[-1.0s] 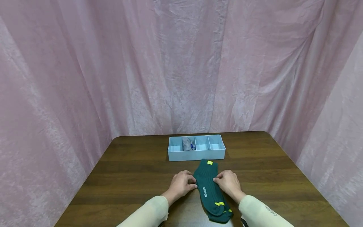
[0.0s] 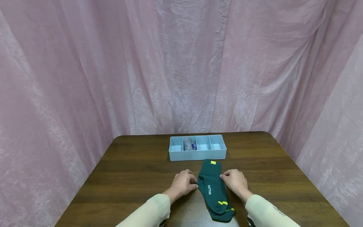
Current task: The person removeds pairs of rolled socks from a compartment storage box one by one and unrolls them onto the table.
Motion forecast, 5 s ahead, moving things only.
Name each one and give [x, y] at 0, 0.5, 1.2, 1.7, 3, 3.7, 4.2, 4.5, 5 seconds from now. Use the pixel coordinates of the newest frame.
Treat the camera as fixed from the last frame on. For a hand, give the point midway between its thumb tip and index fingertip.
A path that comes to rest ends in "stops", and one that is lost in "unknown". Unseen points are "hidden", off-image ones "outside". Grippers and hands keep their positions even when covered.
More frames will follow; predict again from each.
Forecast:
dark green sock with yellow tag: [214, 186] [214, 186] [215, 186] [220, 186] [229, 185] [236, 188] stops
right hand: [220, 176] [219, 178] [220, 177] [227, 177] [227, 181] [230, 189] stops

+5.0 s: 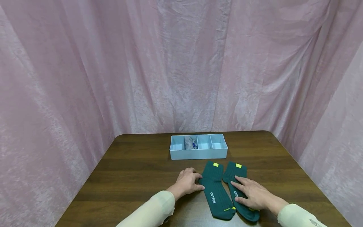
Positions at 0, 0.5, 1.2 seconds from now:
left hand: [201, 182] [200, 181] [193, 161]
right hand: [230, 190] [227, 182] [221, 144]

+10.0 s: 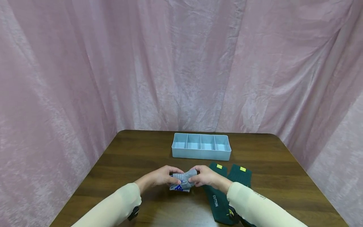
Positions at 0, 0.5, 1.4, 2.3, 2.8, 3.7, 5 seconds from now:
pair of gray socks with blue label: [183, 180] [180, 191] [177, 191] [177, 193] [178, 193] [178, 192] [180, 189]
left hand: [181, 178] [179, 189] [173, 187] [169, 184] [168, 191] [169, 197] [170, 197]
right hand: [187, 177] [185, 189] [179, 186] [179, 187] [179, 186] [179, 182] [181, 172]

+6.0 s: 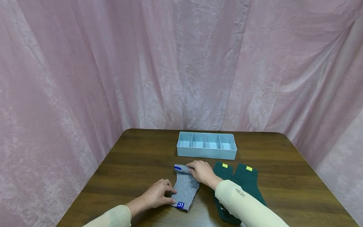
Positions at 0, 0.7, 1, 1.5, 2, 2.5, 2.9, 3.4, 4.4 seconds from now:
pair of gray socks with blue label: [186, 187] [186, 186] [186, 185] [185, 186] [186, 186] [185, 187] [186, 189] [187, 189] [179, 185]
left hand: [175, 197] [175, 196] [175, 197] [175, 199] [174, 199] [174, 201] [173, 205] [176, 203] [161, 196]

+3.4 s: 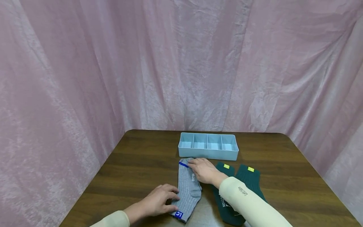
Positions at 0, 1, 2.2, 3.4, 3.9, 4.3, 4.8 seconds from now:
pair of gray socks with blue label: [188, 189] [180, 185] [177, 184] [175, 180] [174, 181] [175, 181] [177, 184]
left hand: [178, 203] [163, 196] [160, 192] [155, 174] [156, 169] [161, 174] [166, 173]
right hand: [189, 168] [191, 173] [190, 173] [191, 184] [189, 187] [188, 186] [187, 195]

